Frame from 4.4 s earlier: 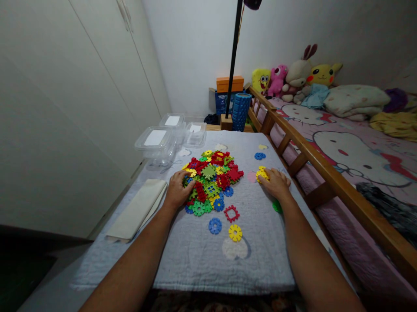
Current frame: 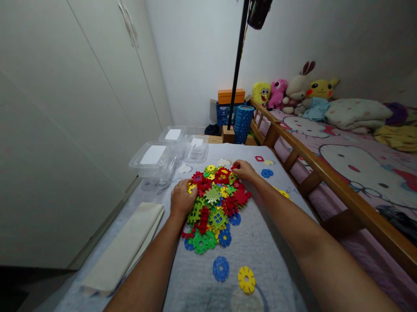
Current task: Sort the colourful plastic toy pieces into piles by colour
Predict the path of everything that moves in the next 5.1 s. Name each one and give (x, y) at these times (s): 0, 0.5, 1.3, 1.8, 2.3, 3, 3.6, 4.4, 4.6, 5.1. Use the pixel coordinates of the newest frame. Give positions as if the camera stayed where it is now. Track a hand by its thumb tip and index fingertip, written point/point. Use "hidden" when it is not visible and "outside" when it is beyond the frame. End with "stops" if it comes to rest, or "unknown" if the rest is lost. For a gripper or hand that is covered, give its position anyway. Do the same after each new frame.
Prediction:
small red piece: (235, 167) (256, 156) stops
right hand: (235, 170)/(233, 167) (255, 159)/(256, 157) (260, 174)/(259, 168) (267, 194)/(265, 186) (272, 203)/(271, 187) (294, 244)/(290, 239) (264, 203)/(264, 192) (236, 204)/(234, 192) (235, 200)/(233, 190) (246, 295)/(242, 266)

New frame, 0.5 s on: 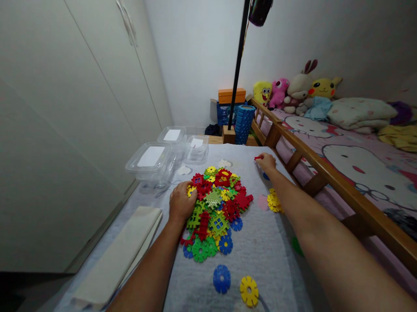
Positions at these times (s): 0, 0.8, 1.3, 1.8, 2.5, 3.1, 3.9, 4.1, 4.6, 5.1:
yellow snowflake disc: (250, 290) (250, 290) (250, 290) (250, 290) (250, 290) (250, 290) (250, 290) (250, 290) (250, 290) (226, 279)
right hand: (257, 160)/(257, 158) (262, 176)/(261, 169) (269, 197)/(267, 189) (275, 206)/(274, 190) (298, 251)/(295, 246) (267, 206)/(266, 195) (237, 208)/(235, 196) (236, 204)/(234, 193) (248, 309)/(244, 276) (227, 283)/(225, 284)

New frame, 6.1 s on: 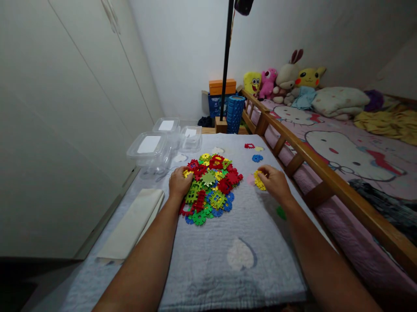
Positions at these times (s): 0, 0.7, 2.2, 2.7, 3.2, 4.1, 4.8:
flat red toothed piece: (234, 177) (234, 177) (243, 161) (255, 141) (254, 142) stops
small red piece: hidden hidden (240, 177) (240, 177) (240, 177) (237, 170) (244, 166)
right hand: (258, 175)/(256, 174) (253, 176)/(251, 174) (250, 165)/(248, 164) (256, 147)/(253, 145) unknown

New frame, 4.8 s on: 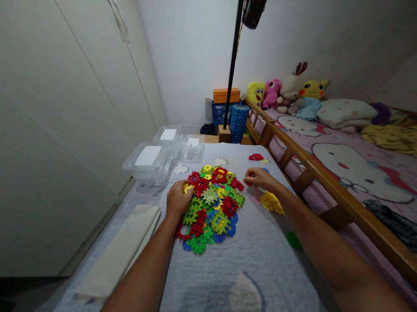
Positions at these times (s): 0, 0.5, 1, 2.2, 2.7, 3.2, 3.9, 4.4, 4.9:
small red piece: (249, 182) (260, 158) (254, 162) (252, 160) hidden hidden hidden hidden hidden
small red piece: (240, 187) (240, 187) (240, 187) (240, 182) (257, 157) (258, 158) (259, 158) hidden hidden
small red piece: (236, 184) (236, 184) (236, 184) (236, 184) (236, 184) (236, 184) (236, 183) (240, 178) (261, 158)
right hand: (244, 179)/(246, 180) (257, 162)/(256, 162) (257, 164)/(253, 163) (241, 188)/(237, 180) (256, 162)/(254, 160) unknown

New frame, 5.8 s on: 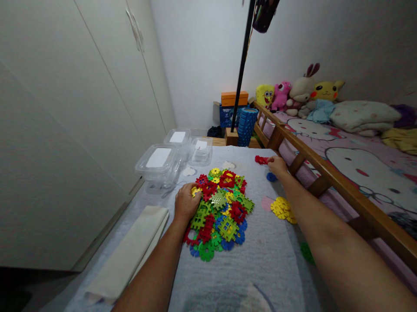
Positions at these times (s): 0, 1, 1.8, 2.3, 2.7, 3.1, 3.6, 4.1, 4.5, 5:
small red piece: (243, 188) (254, 178) (258, 167) (260, 162) (259, 162) hidden hidden hidden hidden hidden
lime green triangle piece: (240, 181) (240, 181) (240, 181) (240, 181) (240, 181) (242, 180) (240, 160) (236, 160) stops
right hand: (269, 165)/(266, 163) (254, 181)/(250, 179) unknown

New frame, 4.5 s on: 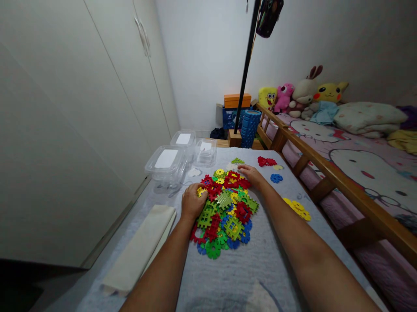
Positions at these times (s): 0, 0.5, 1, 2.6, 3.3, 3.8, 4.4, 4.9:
red square window piece: (232, 180) (239, 175) (266, 160) (271, 163) stops
lime green spiky gear piece: (224, 199) (224, 199) (224, 199) (224, 199) (224, 199) (225, 200) (242, 166) (238, 161)
right hand: (239, 171)/(236, 168) (236, 178)/(237, 174) (265, 163)/(267, 164) unknown

